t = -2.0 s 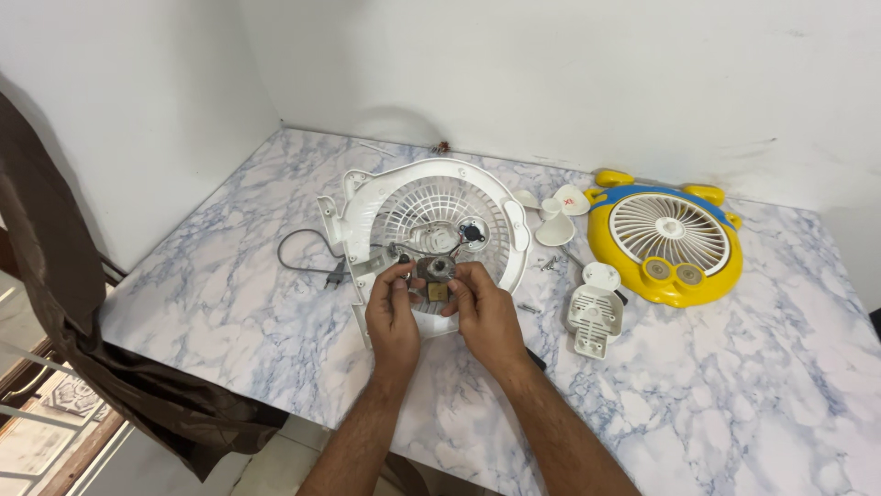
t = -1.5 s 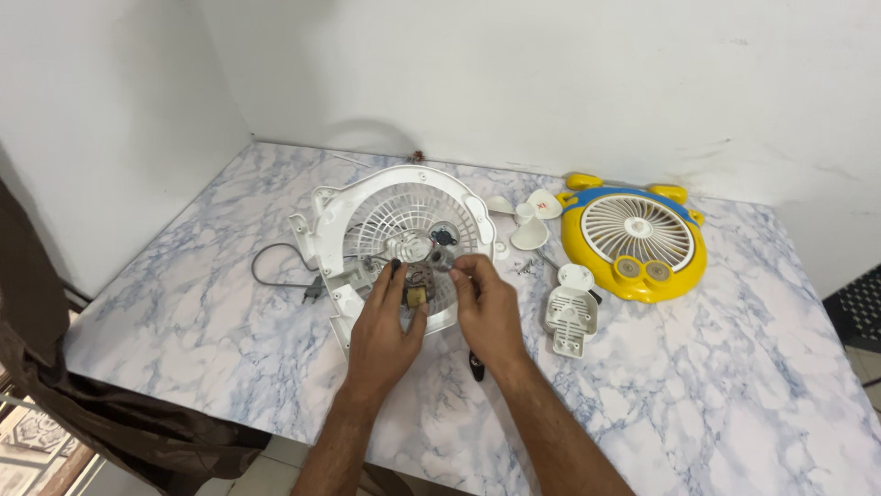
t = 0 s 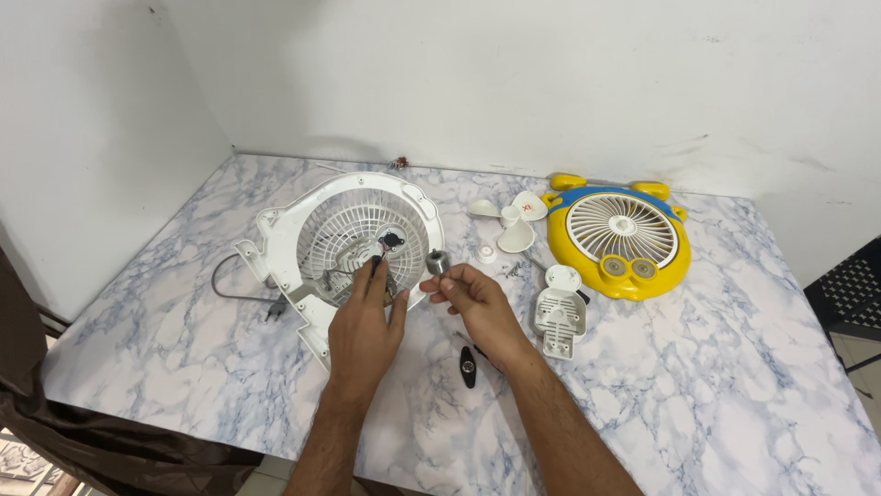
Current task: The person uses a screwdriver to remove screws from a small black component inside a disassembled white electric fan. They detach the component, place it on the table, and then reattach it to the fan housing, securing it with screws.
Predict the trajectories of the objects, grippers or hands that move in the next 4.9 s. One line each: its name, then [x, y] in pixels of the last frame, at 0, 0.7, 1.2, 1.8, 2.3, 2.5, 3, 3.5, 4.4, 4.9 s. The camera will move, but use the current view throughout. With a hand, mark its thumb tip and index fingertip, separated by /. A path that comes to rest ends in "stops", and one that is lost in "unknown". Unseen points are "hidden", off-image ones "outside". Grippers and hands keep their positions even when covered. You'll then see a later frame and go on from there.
metal rotor with shaft: [438, 262] [442, 262] [445, 271] [517, 266] [512, 268] [507, 269] [497, 278] [499, 270] [507, 285] [492, 282]
black bearing bracket: [376, 262] [388, 256] [403, 258] [492, 298] [487, 292] stops
left hand: [404, 293]/[382, 264] [410, 287]/[393, 260] [400, 286]/[403, 262] [483, 296]/[487, 293] [480, 273]/[480, 255] [488, 277]/[489, 261] [479, 278]/[475, 283] [500, 281]/[495, 259] [425, 312]/[410, 286] [394, 337]/[402, 310]
right hand: [444, 281]/[434, 288] [465, 275]/[464, 266] [494, 276]/[481, 263] [537, 276]/[538, 263] [529, 279]/[531, 268] [525, 280]/[524, 268] [518, 274]/[518, 274] [519, 270]/[519, 269] [527, 298]/[523, 297] [514, 301]/[518, 297]

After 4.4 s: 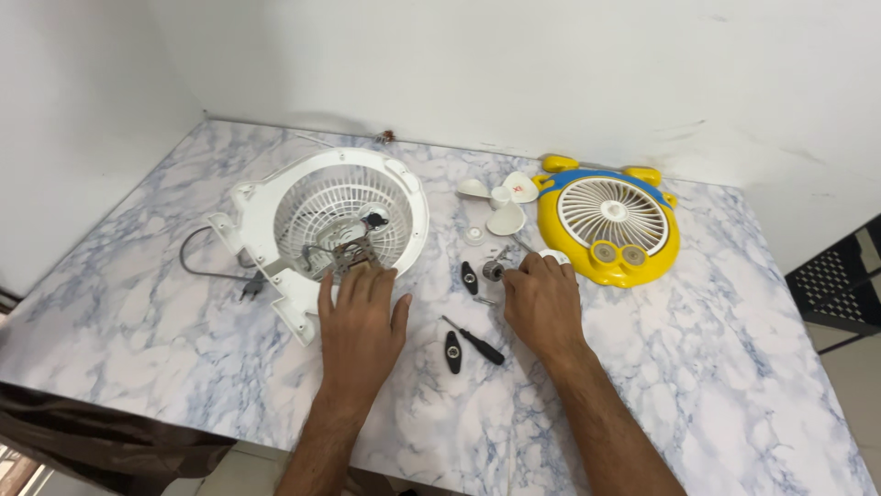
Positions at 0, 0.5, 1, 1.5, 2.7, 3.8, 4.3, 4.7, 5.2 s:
white fan housing with grille: [335, 231] [333, 233] [337, 231] [341, 233] [341, 234] [342, 236] [336, 247] [328, 251] [328, 251]
motor stator with yellow coil: [357, 256] [357, 256] [357, 256] [357, 256] [357, 256] [358, 248] [359, 222] [368, 216] [349, 237]
left hand: [405, 298]/[390, 270] [371, 323]/[381, 295] [372, 328]/[389, 300] [375, 326]/[388, 301] [370, 320]/[384, 299] [374, 317]/[359, 318] [375, 330]/[365, 318] [367, 336]/[371, 313] [373, 318]/[343, 304]
right hand: [511, 285]/[506, 283] [497, 287]/[500, 284] [495, 298]/[500, 284] [493, 299]/[499, 295] [406, 288]/[402, 265] [367, 230]/[366, 223] [372, 206]/[368, 206] [380, 198]/[376, 205] [361, 219]/[361, 223]

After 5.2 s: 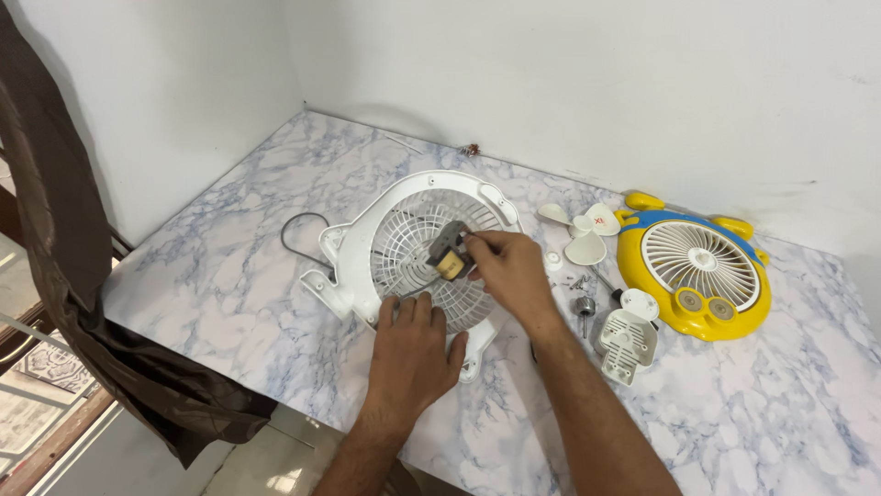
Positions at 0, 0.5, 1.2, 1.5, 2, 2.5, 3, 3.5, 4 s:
white fan housing with grille: [428, 262] [433, 262] [432, 262] [432, 262] [432, 262] [432, 265] [442, 268] [445, 279] [440, 277]
motor stator with yellow coil: [450, 252] [424, 269] [424, 269] [426, 269] [422, 270] [425, 266] [437, 267] [455, 274] [448, 276]
left hand: [464, 335]/[435, 316] [468, 336]/[431, 318] [468, 335]/[431, 306] [468, 333]/[431, 324] [467, 336]/[430, 329] [460, 337]/[429, 326] [441, 341]/[423, 300] [463, 300]/[453, 245] [458, 306]/[445, 257]
right hand: [470, 238]/[464, 240] [441, 254]/[439, 250] [443, 259]/[448, 247] [443, 256]/[448, 249] [443, 256]/[441, 249] [507, 225]/[511, 213] [524, 250]/[522, 218] [537, 275]/[549, 236] [575, 338]/[572, 316]

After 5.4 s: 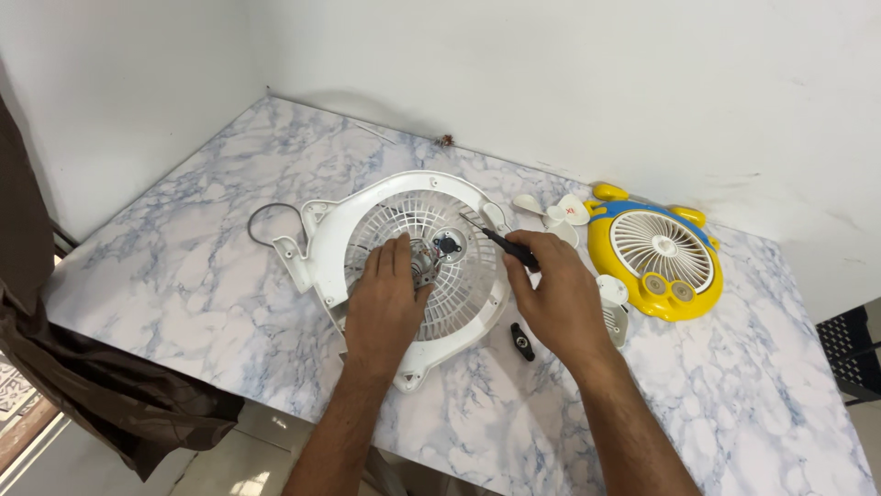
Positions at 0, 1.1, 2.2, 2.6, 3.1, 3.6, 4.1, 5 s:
black-handled screwdriver: [501, 242] [475, 250] [474, 251] [473, 251] [470, 247] [465, 244] stops
right hand: [507, 258]/[511, 236] [480, 266]/[483, 246] [478, 266]/[481, 246] [471, 265]/[483, 249] [481, 260]/[476, 228] [470, 262]/[468, 227] [471, 264]/[474, 246] [467, 265]/[465, 240]

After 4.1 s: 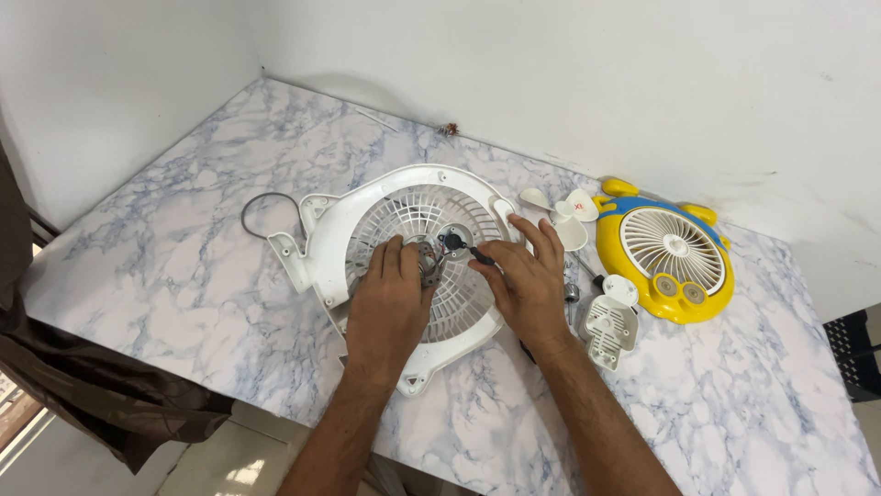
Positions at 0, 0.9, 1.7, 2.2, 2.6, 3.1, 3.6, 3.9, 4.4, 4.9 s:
black-handled screwdriver: [480, 255] [475, 253] [496, 241] [470, 232] [461, 232] stops
right hand: [478, 266]/[483, 248] [474, 267]/[473, 242] [504, 250]/[512, 225] [475, 242]/[473, 219] [466, 238]/[464, 212] [465, 239]/[462, 217] [465, 242]/[463, 218] [465, 243]/[462, 219] [463, 247]/[459, 221] [452, 248]/[461, 224]

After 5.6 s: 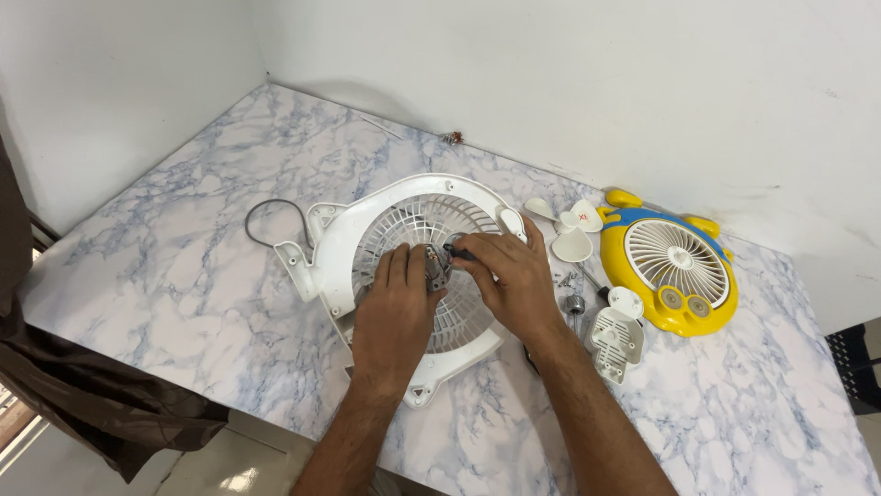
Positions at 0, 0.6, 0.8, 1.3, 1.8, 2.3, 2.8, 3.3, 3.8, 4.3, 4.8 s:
black-handled screwdriver: [460, 252] [456, 253] [461, 252] [496, 275] [496, 275] [498, 273] [496, 272] [503, 274] [575, 315] [544, 340] [545, 348]
right hand: [458, 263]/[459, 243] [477, 268]/[456, 236] [469, 267]/[465, 226] [492, 283]/[497, 265] [494, 285]/[498, 269] [495, 283]/[501, 266] [486, 281]/[498, 264] [499, 282]/[503, 264] [571, 325]/[581, 314] [555, 358]/[563, 351] [598, 294]/[608, 285]

